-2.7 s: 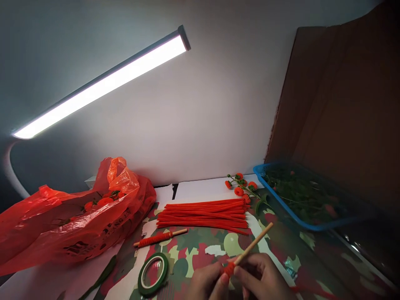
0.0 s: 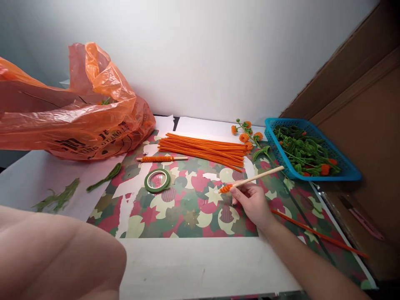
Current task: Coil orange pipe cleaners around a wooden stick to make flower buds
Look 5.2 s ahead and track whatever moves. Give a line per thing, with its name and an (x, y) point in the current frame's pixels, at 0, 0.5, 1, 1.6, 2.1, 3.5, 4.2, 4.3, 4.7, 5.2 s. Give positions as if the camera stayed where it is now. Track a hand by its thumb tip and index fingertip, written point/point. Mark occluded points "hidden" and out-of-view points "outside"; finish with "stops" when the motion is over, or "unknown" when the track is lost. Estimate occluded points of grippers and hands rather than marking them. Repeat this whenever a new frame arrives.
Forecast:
wooden stick: (251, 179) (252, 179) (252, 182) (254, 179) (260, 194) (258, 196) (258, 201) (258, 202) (260, 202) (250, 116)
orange pipe cleaner: (226, 188) (226, 189) (228, 189) (230, 186) (229, 190) (228, 192) (225, 195) (225, 196) (226, 197) (219, 130)
right hand: (229, 187)/(226, 189) (231, 187)/(227, 191) (230, 191)/(226, 190) (235, 187)/(227, 184) (234, 193)/(228, 188) (233, 195)/(225, 190) (233, 197)/(223, 196) (233, 197)/(223, 196) (235, 199)/(225, 198) (230, 123)/(227, 148)

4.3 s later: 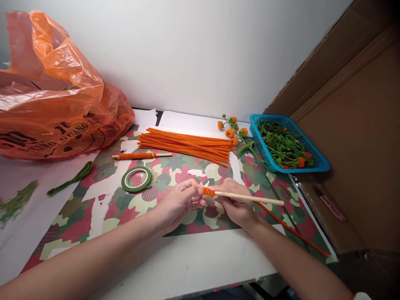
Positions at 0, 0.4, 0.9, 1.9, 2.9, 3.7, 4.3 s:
wooden stick: (241, 197) (242, 196) (229, 110) (219, 120) (215, 133) (216, 174) (198, 150)
orange pipe cleaner: (209, 193) (210, 194) (198, 123) (198, 129) (189, 145) (195, 165) (189, 147)
left hand: (205, 190)/(197, 193) (206, 190)/(197, 193) (186, 134)/(186, 145) (181, 136)/(182, 149) (184, 147)/(181, 162) (190, 165)/(184, 175) (184, 149)/(173, 160)
right hand: (217, 193)/(206, 193) (218, 195)/(208, 195) (207, 116)/(207, 143) (208, 126)/(203, 129) (190, 151)/(190, 144) (209, 152)/(210, 159) (199, 148)/(194, 156)

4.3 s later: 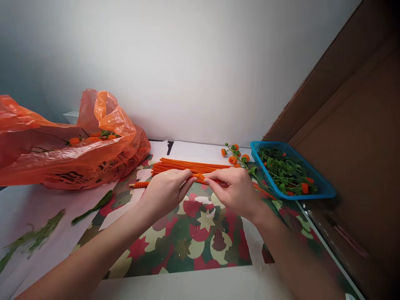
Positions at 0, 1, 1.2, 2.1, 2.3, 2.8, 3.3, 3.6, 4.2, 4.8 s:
wooden stick: (207, 180) (215, 198) (208, 187) (219, 195) (215, 204) (208, 177) (214, 173) (214, 198) (204, 174) (209, 166)
orange pipe cleaner: (199, 178) (201, 195) (199, 187) (201, 192) (201, 198) (198, 175) (200, 176) (199, 195) (195, 173) (198, 169)
left hand: (195, 179)/(185, 189) (195, 195)/(181, 202) (194, 188)/(180, 195) (196, 190)/(185, 202) (195, 199)/(179, 207) (191, 177)/(178, 187) (195, 176)/(186, 191) (193, 195)/(181, 205) (189, 175)/(176, 187) (192, 172)/(183, 186)
right hand: (208, 180)/(204, 186) (207, 190)/(206, 194) (205, 184)/(205, 188) (205, 190)/(208, 196) (205, 192)/(210, 196) (208, 177)/(211, 187) (207, 178)/(204, 187) (206, 191)/(207, 194) (207, 175)/(202, 176) (203, 174)/(204, 179)

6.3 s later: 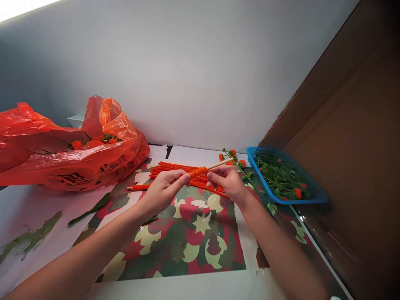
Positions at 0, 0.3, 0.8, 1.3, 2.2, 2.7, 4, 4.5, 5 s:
wooden stick: (206, 169) (211, 191) (206, 198) (201, 169) (206, 196) (205, 165) (205, 196) (199, 166) (206, 186)
orange pipe cleaner: (198, 172) (200, 191) (197, 197) (196, 171) (200, 195) (197, 167) (200, 196) (196, 167) (200, 187)
left hand: (191, 175)/(184, 189) (191, 190)/(179, 203) (190, 197)/(172, 204) (190, 176)/(181, 189) (193, 194)/(176, 204) (187, 173)/(179, 188) (190, 197)/(180, 207) (188, 173)/(180, 187) (189, 188)/(178, 200)
right hand: (205, 175)/(205, 177) (208, 195)/(208, 196) (206, 190)/(209, 195) (206, 172)/(205, 176) (214, 182)/(212, 186) (212, 176)/(207, 178) (213, 192)/(213, 195) (210, 171)/(207, 174) (213, 184)/(215, 184)

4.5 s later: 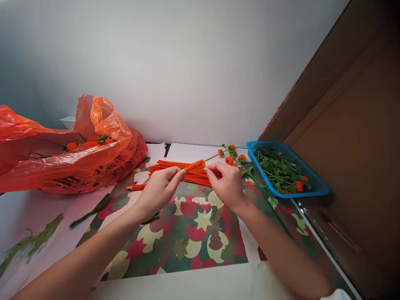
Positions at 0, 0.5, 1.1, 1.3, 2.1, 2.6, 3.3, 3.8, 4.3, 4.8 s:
wooden stick: (198, 163) (205, 184) (200, 162) (203, 170) (201, 180) (204, 162) (204, 170) (196, 176) (198, 180) (199, 180)
orange pipe cleaner: (194, 165) (199, 184) (196, 164) (199, 172) (196, 181) (201, 164) (202, 172) (196, 176) (200, 178) (200, 178)
left hand: (186, 171)/(179, 185) (187, 186)/(177, 199) (184, 169)/(176, 183) (186, 175)/(175, 188) (185, 185)/(169, 193) (187, 173)/(177, 187) (193, 181)/(184, 195) (194, 181)/(190, 189) (197, 181)/(188, 195) (197, 181)/(188, 192)
right hand: (209, 168)/(206, 171) (212, 181)/(214, 181) (208, 167)/(209, 172) (209, 176)/(211, 176) (211, 175)/(211, 179) (214, 161)/(214, 166) (209, 167)/(209, 168) (199, 176)/(201, 177) (208, 177)/(204, 176) (208, 177)/(205, 176)

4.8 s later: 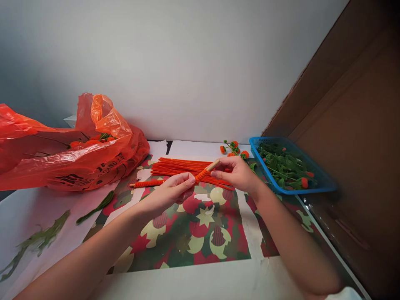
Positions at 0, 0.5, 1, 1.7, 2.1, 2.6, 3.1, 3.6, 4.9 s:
wooden stick: (199, 177) (200, 176) (200, 192) (199, 177) (196, 175) (196, 171) (200, 192) (195, 193) (195, 187)
orange pipe cleaner: (201, 175) (202, 176) (202, 191) (200, 177) (197, 175) (199, 168) (203, 192) (196, 193) (198, 187)
left hand: (198, 178)/(189, 189) (197, 181)/(185, 190) (196, 195)/(179, 198) (190, 181)/(178, 186) (187, 179)/(178, 185) (196, 173)/(184, 184) (195, 193)/(180, 196) (186, 191)/(174, 194) (192, 187)/(186, 193)
right hand: (209, 173)/(206, 173) (210, 174)/(207, 172) (216, 178)/(218, 183) (209, 177)/(212, 179) (207, 172)/(210, 178) (208, 162)/(209, 166) (216, 194)/(216, 193) (208, 194)/(203, 186) (199, 189)/(201, 198)

